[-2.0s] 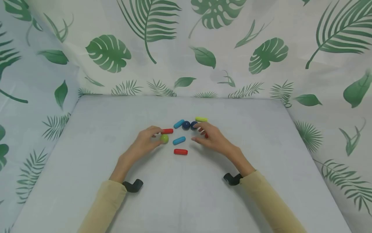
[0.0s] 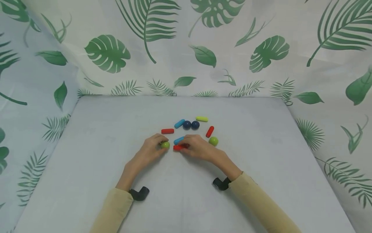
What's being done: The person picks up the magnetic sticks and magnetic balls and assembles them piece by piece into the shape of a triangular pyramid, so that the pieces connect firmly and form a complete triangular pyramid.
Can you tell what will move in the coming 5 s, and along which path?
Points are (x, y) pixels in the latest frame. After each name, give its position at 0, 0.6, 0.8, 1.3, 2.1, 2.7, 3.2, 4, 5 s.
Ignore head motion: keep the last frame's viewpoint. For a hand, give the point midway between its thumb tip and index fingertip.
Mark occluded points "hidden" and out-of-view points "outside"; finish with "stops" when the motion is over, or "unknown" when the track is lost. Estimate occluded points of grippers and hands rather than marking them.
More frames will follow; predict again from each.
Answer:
dark blue magnetic ball: (187, 125) (187, 125) (187, 125) (187, 125) (187, 125) (187, 125) (186, 125) (187, 127) (191, 143)
right hand: (184, 148) (183, 146) (183, 146) (183, 147) (189, 142) (195, 127) (192, 123) (191, 128) (195, 145)

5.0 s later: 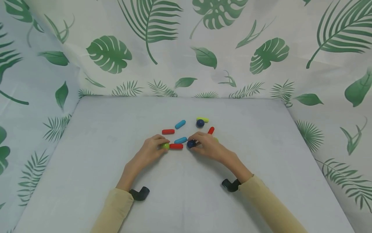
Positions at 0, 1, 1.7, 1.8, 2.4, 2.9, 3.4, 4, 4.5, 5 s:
red magnetic stick: (176, 146) (176, 148) (171, 154) stops
dark blue magnetic ball: (191, 144) (186, 151) (178, 164) stops
right hand: (196, 145) (192, 152) (185, 163) (185, 162) (188, 143) (186, 141) (185, 142) (182, 142) (189, 142) (202, 140)

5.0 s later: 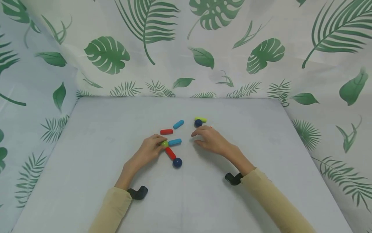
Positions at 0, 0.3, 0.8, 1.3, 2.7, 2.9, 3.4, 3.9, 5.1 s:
green magnetic ball: (212, 140) (212, 140) (213, 140) (206, 143) (186, 139) (185, 139) (184, 138) stops
right hand: (200, 140) (207, 138) (214, 141) (211, 143) (190, 139) (190, 139) (199, 136) (214, 134) (205, 137)

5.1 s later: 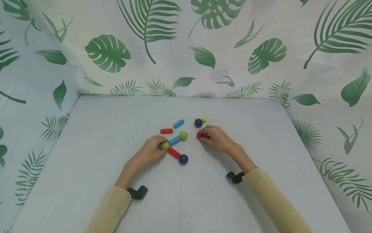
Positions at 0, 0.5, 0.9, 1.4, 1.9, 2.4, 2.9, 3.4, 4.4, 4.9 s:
red magnetic stick: (174, 153) (175, 153) (176, 152) (180, 150) stops
dark blue magnetic ball: (183, 159) (184, 159) (186, 156) (191, 152) (193, 149) stops
red magnetic stick: (203, 136) (195, 136) (193, 137) (188, 139) stops
red magnetic stick: (167, 131) (167, 131) (167, 131) (167, 131) (167, 131) (167, 131) (167, 131) (168, 131) (170, 133) (174, 135)
left hand: (174, 147) (175, 146) (175, 147) (178, 148) (179, 149) (179, 148) (175, 136) (176, 130) (178, 133) (181, 135)
right hand: (205, 137) (198, 138) (196, 138) (194, 138) (193, 137) (194, 141) (197, 145) stops

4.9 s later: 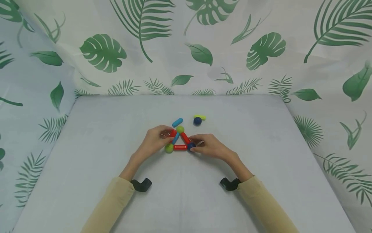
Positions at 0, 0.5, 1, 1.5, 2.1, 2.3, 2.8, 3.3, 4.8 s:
light blue magnetic stick: (177, 122) (177, 122) (177, 122) (177, 122) (177, 122) (177, 122) (178, 122) (181, 120) (179, 130)
left hand: (180, 135) (180, 137) (178, 141) (178, 142) (178, 141) (178, 141) (177, 143) stops
right hand: (196, 144) (196, 144) (196, 140) (194, 128) (186, 119) (185, 120) (183, 121) (187, 121) (185, 130)

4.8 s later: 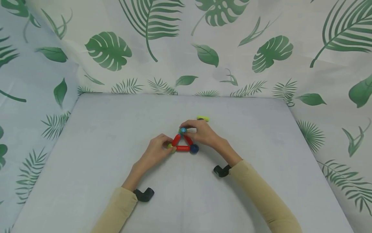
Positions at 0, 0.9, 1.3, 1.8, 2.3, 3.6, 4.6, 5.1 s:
yellow-green magnetic stick: (203, 118) (203, 118) (203, 118) (203, 118) (205, 117) (200, 130) (190, 140) (190, 140)
right hand: (189, 131) (204, 123) (211, 118) (211, 119) (213, 117) (206, 133) (196, 141) (197, 142)

